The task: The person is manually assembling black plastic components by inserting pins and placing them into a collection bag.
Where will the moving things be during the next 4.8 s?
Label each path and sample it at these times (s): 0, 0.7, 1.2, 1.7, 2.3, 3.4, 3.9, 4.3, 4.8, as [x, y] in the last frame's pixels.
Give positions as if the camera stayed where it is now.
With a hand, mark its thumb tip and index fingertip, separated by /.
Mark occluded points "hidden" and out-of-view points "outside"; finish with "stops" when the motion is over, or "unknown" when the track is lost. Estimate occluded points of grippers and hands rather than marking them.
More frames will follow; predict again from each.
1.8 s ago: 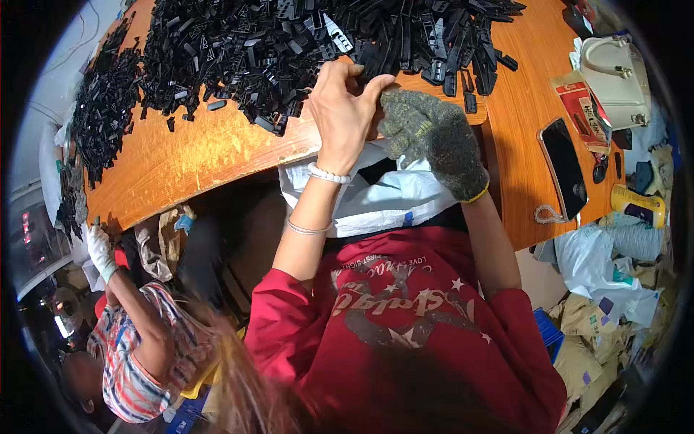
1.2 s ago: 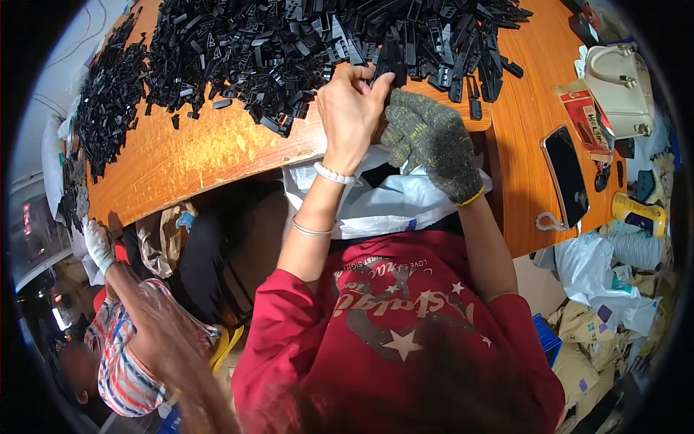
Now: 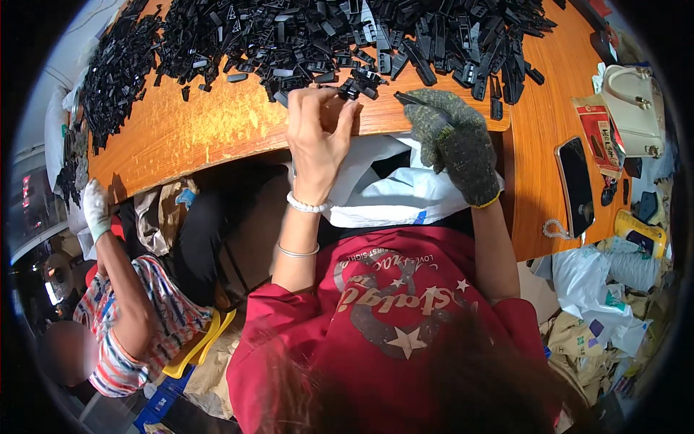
long black plastic lever: [416, 104] [419, 112] [420, 113] [432, 99] [415, 116] [437, 159] [414, 156] hidden hidden
small black plastic clip: [349, 91] hidden hidden [393, 107] [398, 116] hidden hidden hidden hidden
long black plastic lever: [420, 64] [420, 64] [420, 64] [420, 64] [420, 64] [420, 64] [420, 64] [417, 73] [414, 84]
left hand: [350, 103]/[335, 87] [377, 98]/[378, 79] [379, 89]/[382, 70] [390, 114]/[388, 105] [396, 123]/[393, 112] [420, 153]/[415, 164] [414, 171]/[403, 157] [416, 90]/[429, 71] [394, 85]/[413, 71]
right hand: [420, 143]/[407, 107] [418, 147]/[401, 115] [415, 147]/[401, 113] [435, 119]/[424, 100] [419, 124]/[415, 106] [439, 171]/[433, 143] [557, 198]/[589, 160] [561, 186]/[595, 155] [437, 117]/[430, 79]

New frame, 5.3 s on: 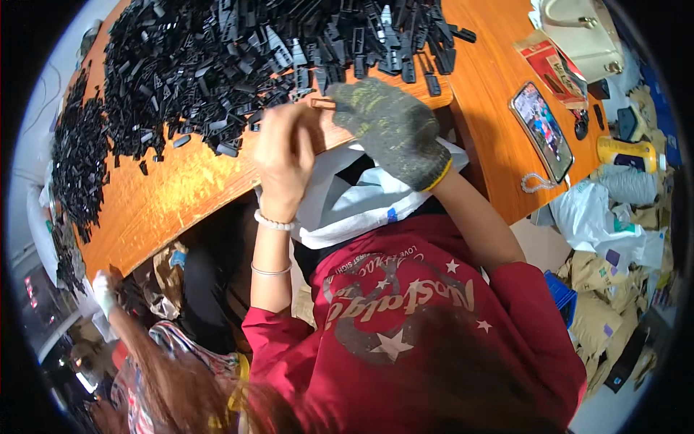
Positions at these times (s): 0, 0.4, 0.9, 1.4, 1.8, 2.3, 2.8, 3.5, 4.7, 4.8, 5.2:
long black plastic lever: [330, 104] [351, 105] [373, 112] [367, 118] [362, 122] [384, 153] [378, 154] hidden hidden hidden hidden
small black plastic clip: hidden hidden [341, 118] [341, 121] [340, 123] [360, 162] [359, 159] hidden hidden hidden hidden
long black plastic lever: hidden hidden hidden hidden hidden [320, 79] [320, 79] [317, 83] [342, 123] [340, 122] [334, 126]
left hand: [301, 121]/[306, 106] [310, 101]/[303, 89] [340, 127]/[334, 118] [340, 134]/[332, 128] [341, 132]/[335, 124] [351, 152]/[358, 157] [349, 155]/[351, 160] [320, 99]/[305, 107] [317, 134]/[308, 121] [317, 135]/[309, 122] [321, 139]/[312, 133]
right hand: [343, 126]/[332, 94] [357, 127]/[346, 102] [379, 127]/[374, 104] [382, 143]/[347, 128] [372, 132]/[363, 116] [382, 172]/[364, 141] [373, 173]/[362, 142] [392, 177]/[375, 157] [354, 130]/[346, 107] [352, 131]/[344, 109] [351, 136]/[335, 119]

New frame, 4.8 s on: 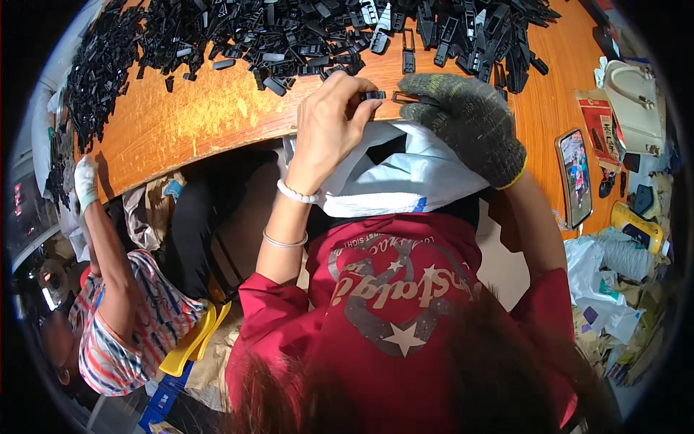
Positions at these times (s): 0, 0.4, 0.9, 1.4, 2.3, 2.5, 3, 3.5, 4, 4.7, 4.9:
long black plastic lever: [409, 98] [398, 100] [409, 107] [423, 115] [419, 146] [416, 150] hidden hidden hidden hidden hidden
small black plastic clip: [374, 95] [376, 100] [377, 107] [377, 115] [401, 145] [395, 149] hidden hidden hidden hidden hidden
long black plastic lever: [409, 51] [409, 51] [409, 51] [409, 51] [400, 68] [397, 91] [395, 106] [434, 106] [418, 100] [411, 95] [408, 93]
small black plastic clip: hidden hidden hidden hidden hidden hidden hidden [343, 71] [391, 99] stops
left hand: [373, 102]/[369, 87] [377, 107]/[369, 98] [366, 112]/[361, 107] [358, 109]/[377, 102] [400, 85]/[381, 88] [384, 110]/[379, 111] [387, 128]/[385, 126] [346, 77]/[339, 65] [384, 104]/[383, 95] [385, 110]/[390, 94] [383, 102]/[380, 93]
right hand: [414, 111]/[412, 86] [408, 115]/[397, 93] [393, 118]/[379, 98] [442, 131]/[429, 100] [428, 173]/[421, 138] [426, 171]/[414, 145] [429, 169]/[421, 142] [425, 146]/[416, 109] [431, 120]/[420, 88] [413, 124]/[398, 102] [434, 109]/[426, 89]

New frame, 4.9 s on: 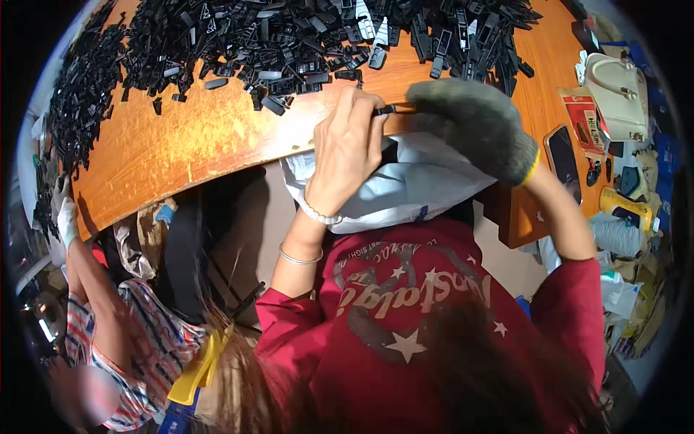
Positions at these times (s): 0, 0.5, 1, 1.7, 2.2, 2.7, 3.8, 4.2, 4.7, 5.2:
long black plastic lever: [406, 107] [437, 139] [435, 153] hidden hidden hidden hidden hidden hidden hidden
small black plastic clip: [384, 110] [392, 144] [406, 151] hidden hidden hidden hidden hidden hidden hidden
long black plastic lever: [490, 96] [490, 96] [490, 96] [498, 116] [447, 111] [415, 110] [410, 140] [428, 139] [424, 162] hidden
small black plastic clip: hidden [353, 95] [353, 95] [353, 95] [352, 96] [391, 111] [371, 151] [403, 140] [399, 167] hidden
long black plastic lever: hidden [376, 47] [376, 47] [376, 47] [376, 47] [376, 47] [376, 47] [376, 47] [376, 47] [412, 68]
left hand: [379, 117]/[376, 108] [357, 114]/[388, 119] [404, 144]/[400, 150] [475, 119]/[484, 112] [361, 106]/[356, 94] [381, 116]/[380, 106] [368, 117]/[395, 118] [387, 130]/[392, 131] [388, 108]/[372, 111] [397, 89]/[385, 80]
right hand: [428, 120]/[419, 101] [451, 139]/[433, 117] [438, 159]/[423, 134] [476, 155]/[467, 143] [449, 124]/[439, 107] [428, 124]/[411, 97] [437, 152]/[419, 116] [423, 153]/[411, 121] [430, 161]/[417, 134] [451, 125]/[434, 101]

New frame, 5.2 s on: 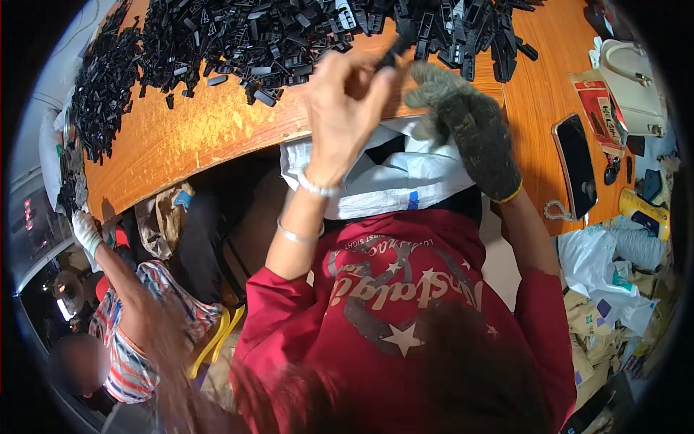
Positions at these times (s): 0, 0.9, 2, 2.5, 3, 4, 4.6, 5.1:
long black plastic lever: [395, 52] [392, 97] [381, 98] [381, 100] [403, 118] [410, 140] hidden hidden
small black plastic clip: hidden [373, 100] [367, 100] [368, 102] [376, 122] hidden hidden hidden
long black plastic lever: hidden hidden hidden hidden hidden [395, 55] [418, 115] [430, 94]
left hand: [385, 75]/[372, 66] [370, 107]/[370, 99] [362, 107]/[350, 101] [364, 109]/[354, 102] [360, 118]/[377, 109] [397, 77]/[382, 85] [397, 143]/[399, 143] [375, 82]/[364, 76]
right hand: [439, 109]/[423, 85] [403, 114]/[395, 84] [391, 97]/[397, 82] [394, 107]/[395, 92] [413, 128]/[396, 101] [433, 145]/[423, 136] [415, 139]/[402, 115] [432, 116]/[426, 90]

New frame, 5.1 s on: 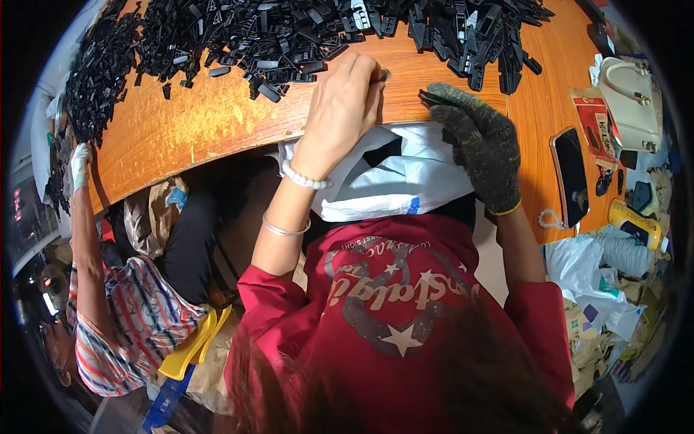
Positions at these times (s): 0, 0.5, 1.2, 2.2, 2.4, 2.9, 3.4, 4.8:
long black plastic lever: [439, 101] [416, 93] [406, 96] [402, 108] [404, 116] [391, 147] hidden hidden
small black plastic clip: [384, 75] [389, 94] [387, 95] [348, 117] [381, 119] [373, 153] hidden hidden
left hand: [383, 84]/[373, 77] [378, 100]/[379, 92] [384, 105]/[383, 91] [336, 97]/[368, 102] [368, 112]/[380, 117] [375, 22]/[345, 15] [399, 92]/[395, 76] [394, 92]/[390, 82]
right hand: [440, 122]/[435, 96] [422, 103]/[414, 82] [416, 108]/[416, 87] [422, 121]/[403, 92] [419, 134]/[403, 101] [421, 166]/[411, 146] [429, 105]/[422, 81] [428, 108]/[407, 82]

